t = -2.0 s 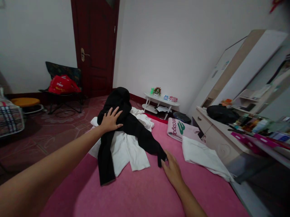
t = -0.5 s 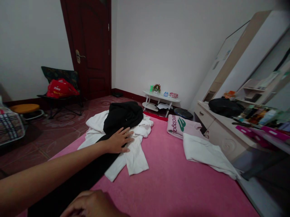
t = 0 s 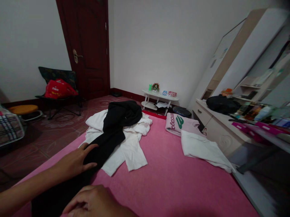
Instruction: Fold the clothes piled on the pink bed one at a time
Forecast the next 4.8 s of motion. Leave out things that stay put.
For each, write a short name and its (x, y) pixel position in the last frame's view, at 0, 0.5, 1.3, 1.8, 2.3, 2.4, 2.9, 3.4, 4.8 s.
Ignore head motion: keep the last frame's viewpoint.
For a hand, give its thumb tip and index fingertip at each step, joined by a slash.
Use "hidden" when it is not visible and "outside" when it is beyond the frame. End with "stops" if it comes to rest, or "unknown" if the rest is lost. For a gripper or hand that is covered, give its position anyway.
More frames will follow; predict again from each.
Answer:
white long-sleeved shirt: (203, 149) (203, 149) (203, 149) (200, 148) (175, 164) (167, 165) (178, 170) (139, 151) (151, 174)
left hand: (94, 160)/(100, 147) (104, 142)/(108, 134) (139, 155)/(141, 145) (139, 155)/(141, 145) (118, 134)/(122, 131) (129, 152)/(134, 147) (155, 207)/(159, 199) (110, 132)/(108, 124) unknown
right hand: outside/(58, 213) outside/(59, 213) (218, 153)/(222, 154) (217, 143)/(217, 149) (142, 205)/(135, 201) (176, 161)/(170, 153) (206, 168)/(208, 173) (200, 133)/(199, 130) (189, 142)/(190, 135)

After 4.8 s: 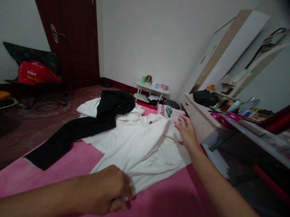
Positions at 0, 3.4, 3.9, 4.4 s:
white long-sleeved shirt: (143, 151) (134, 162) (104, 103) (106, 111)
right hand: (175, 124)/(176, 119) (154, 151)/(151, 146) (144, 103)/(151, 90) (142, 136)/(144, 130)

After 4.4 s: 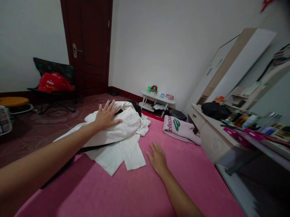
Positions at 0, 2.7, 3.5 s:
pink sweatshirt with green logo: (181, 129) (181, 130) (153, 177)
left hand: (121, 122)/(121, 108) (147, 143)/(146, 134) (111, 128)/(115, 124)
right hand: (149, 152)/(151, 145) (192, 137)/(197, 139) (158, 162)/(141, 158)

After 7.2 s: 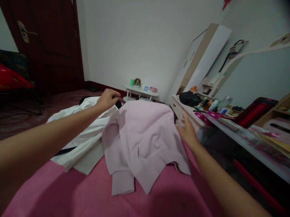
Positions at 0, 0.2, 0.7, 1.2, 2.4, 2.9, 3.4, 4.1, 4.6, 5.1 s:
pink sweatshirt with green logo: (145, 139) (146, 139) (147, 138) (151, 136) (134, 161) (135, 163) (138, 156) (133, 161) (140, 169) (132, 168)
left hand: (119, 96)/(121, 96) (122, 139)/(126, 129) (113, 160)/(117, 155) (106, 86)/(106, 88) (116, 154)/(119, 145) (112, 132)/(112, 125) (116, 132)/(117, 131) (120, 135)/(122, 128) (126, 168)/(138, 164) (76, 110)/(73, 107)
right hand: (176, 124)/(181, 112) (164, 156)/(162, 140) (148, 173)/(142, 158) (151, 169)/(147, 157) (160, 156)/(163, 145) (177, 177)/(176, 178) (176, 137)/(178, 131) (174, 173)/(168, 167) (150, 152)/(151, 144) (151, 152)/(151, 143)

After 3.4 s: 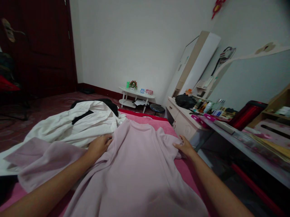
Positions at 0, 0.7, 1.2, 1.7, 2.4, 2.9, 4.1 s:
pink sweatshirt with green logo: (136, 166) (131, 173) (138, 182) (130, 182) (135, 171) (133, 167) (134, 162)
left hand: (112, 139)/(113, 138) (116, 143)/(118, 135) (124, 184)/(137, 178) (65, 119)/(62, 115) (102, 129)/(105, 121) (108, 130)/(115, 116) (119, 117)/(119, 106)
right hand: (175, 143)/(177, 136) (175, 185)/(169, 178) (149, 160)/(149, 151) (150, 161)/(150, 150) (193, 150)/(191, 140) (158, 142)/(152, 135) (165, 128)/(167, 124)

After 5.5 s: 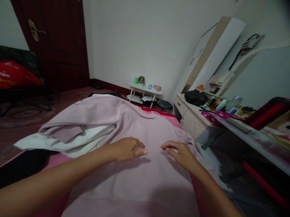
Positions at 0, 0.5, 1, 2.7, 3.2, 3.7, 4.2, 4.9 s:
pink sweatshirt with green logo: (143, 158) (143, 145) (143, 139) (133, 153) (139, 155) (142, 156) (135, 161) (136, 158)
left hand: (145, 151)/(143, 149) (145, 141)/(143, 132) unknown

